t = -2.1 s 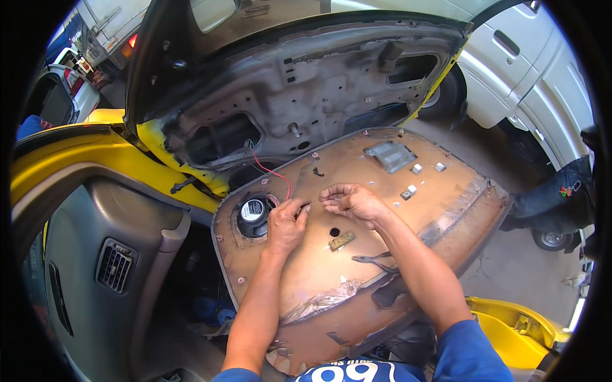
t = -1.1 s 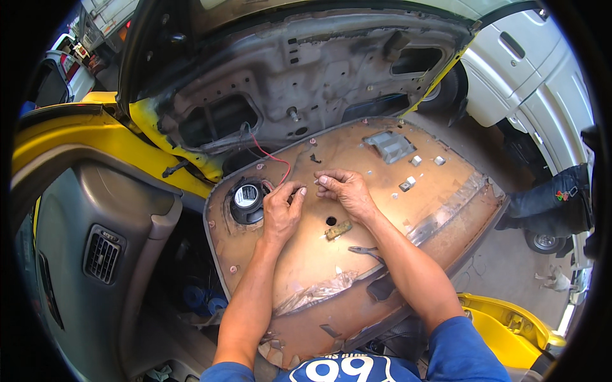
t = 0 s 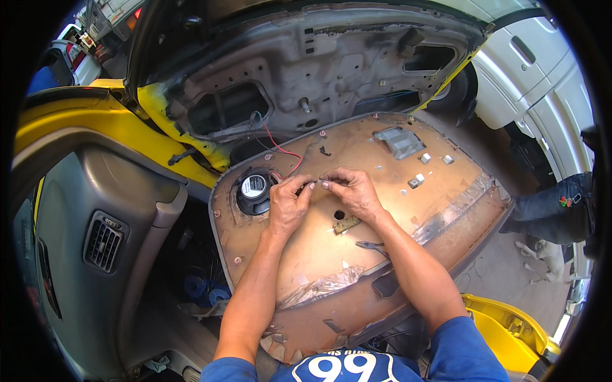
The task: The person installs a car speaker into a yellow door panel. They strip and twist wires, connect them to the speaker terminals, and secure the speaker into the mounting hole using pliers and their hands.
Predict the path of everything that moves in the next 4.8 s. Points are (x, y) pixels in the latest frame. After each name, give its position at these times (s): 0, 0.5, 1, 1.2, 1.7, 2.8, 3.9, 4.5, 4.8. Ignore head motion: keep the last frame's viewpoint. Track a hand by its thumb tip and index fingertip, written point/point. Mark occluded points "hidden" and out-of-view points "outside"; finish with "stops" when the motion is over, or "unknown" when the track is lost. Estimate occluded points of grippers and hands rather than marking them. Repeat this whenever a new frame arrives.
dark metal needle-nose pliers: (375, 246) (375, 246) (375, 246) (375, 246) (375, 246) (375, 246) (375, 246) (375, 246) (387, 235)
right hand: (323, 184)/(322, 179) (323, 185)/(325, 187) (325, 182)/(325, 186) (327, 185)/(327, 182) (323, 187)/(328, 183) (322, 189)/(325, 184) (329, 185)/(328, 179) (371, 226)/(373, 210) (390, 235)/(390, 224)

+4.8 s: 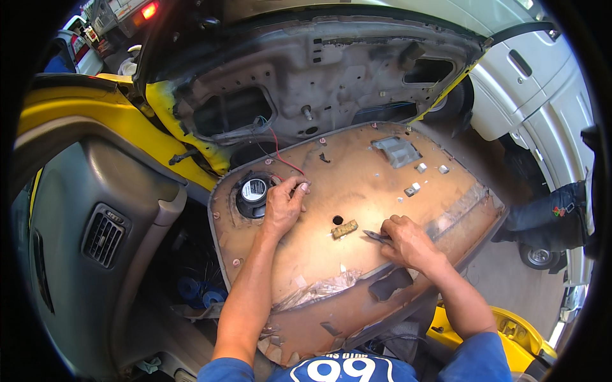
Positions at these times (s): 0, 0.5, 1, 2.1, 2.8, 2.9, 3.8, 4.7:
dark metal needle-nose pliers: (384, 240) (332, 197) (321, 190) (324, 192) (343, 193) (356, 212) (352, 241) (339, 182)
right hand: (386, 241)/(386, 230) (331, 205)/(331, 195) (326, 197)/(326, 187) (327, 195)/(330, 195) (344, 204)/(343, 199) (354, 219)/(350, 210) (358, 239)/(352, 235) (326, 186)/(329, 184)

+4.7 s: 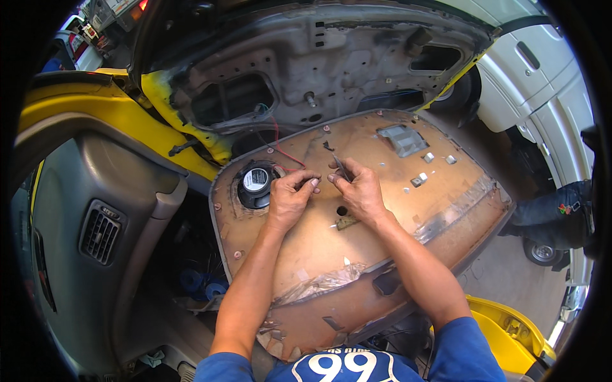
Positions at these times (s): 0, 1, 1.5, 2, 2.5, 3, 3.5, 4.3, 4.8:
dark metal needle-nose pliers: (343, 171) (338, 175) (338, 176) (336, 177) (333, 178) (334, 182) (355, 170) (338, 172) (336, 176)

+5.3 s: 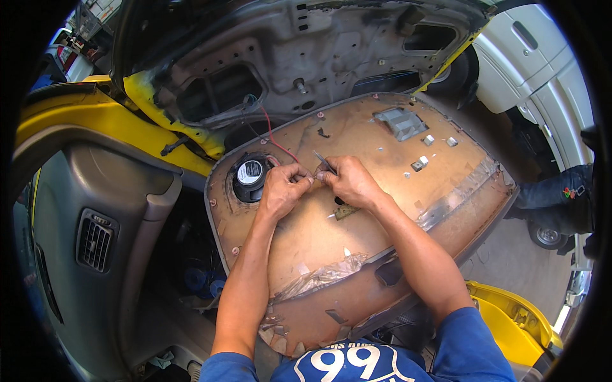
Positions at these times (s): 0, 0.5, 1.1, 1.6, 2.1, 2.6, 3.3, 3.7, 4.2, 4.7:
dark metal needle-nose pliers: (328, 165) (341, 156) (320, 170) (315, 169) (314, 168) (313, 167) (317, 167) (311, 170) (314, 169) (318, 167)
left hand: (311, 180)/(308, 179) (308, 175)/(308, 176) (295, 162)/(296, 164) (295, 161)/(296, 161) (294, 160)/(295, 160) (294, 161)/(295, 159) (292, 159)/(295, 158) (288, 165)/(290, 163) (282, 161)/(285, 161) (292, 161)/(295, 161)
right hand: (320, 175)/(324, 177) (328, 166)/(328, 170) (334, 182)/(323, 168) (327, 181)/(318, 167) (327, 181)/(317, 166) (330, 183)/(316, 166) (331, 184)/(317, 168) (323, 186)/(312, 170) (314, 187)/(307, 172) (337, 184)/(319, 161)

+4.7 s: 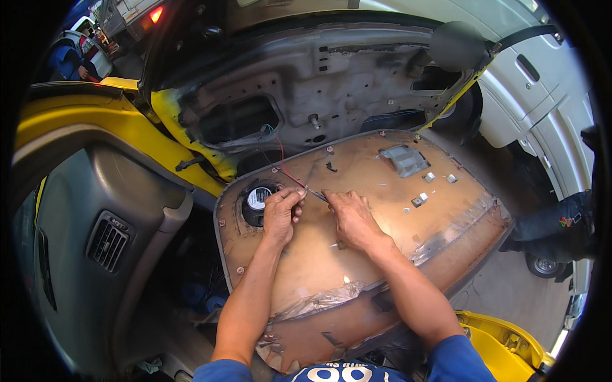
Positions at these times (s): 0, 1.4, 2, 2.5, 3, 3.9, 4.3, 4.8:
right hand: (341, 216)/(326, 193) (337, 214)/(324, 191) (338, 209)/(330, 195) (337, 213)/(330, 200) (332, 211)/(331, 204) (330, 210)/(332, 206) (329, 211)/(328, 205) (329, 211)/(325, 197)

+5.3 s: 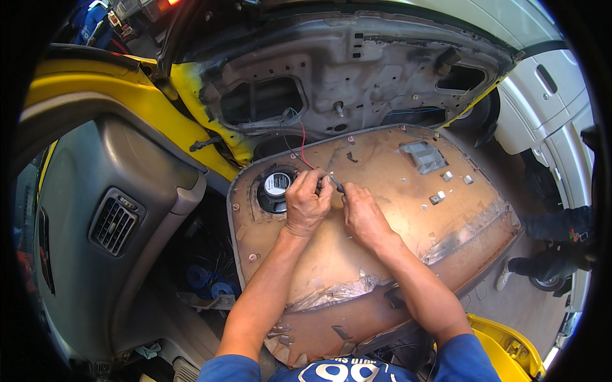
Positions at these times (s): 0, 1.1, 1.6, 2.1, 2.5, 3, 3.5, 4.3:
left hand: (326, 178)/(323, 174) (322, 189)/(319, 184) (325, 189)/(325, 180) (325, 186)/(326, 185) stops
right hand: (346, 199)/(346, 194) (339, 208)/(344, 205) (342, 197)/(348, 196) (344, 200)/(349, 202) (353, 209)/(344, 185) (354, 207)/(344, 181) (342, 201)/(345, 195) (348, 203)/(340, 178)

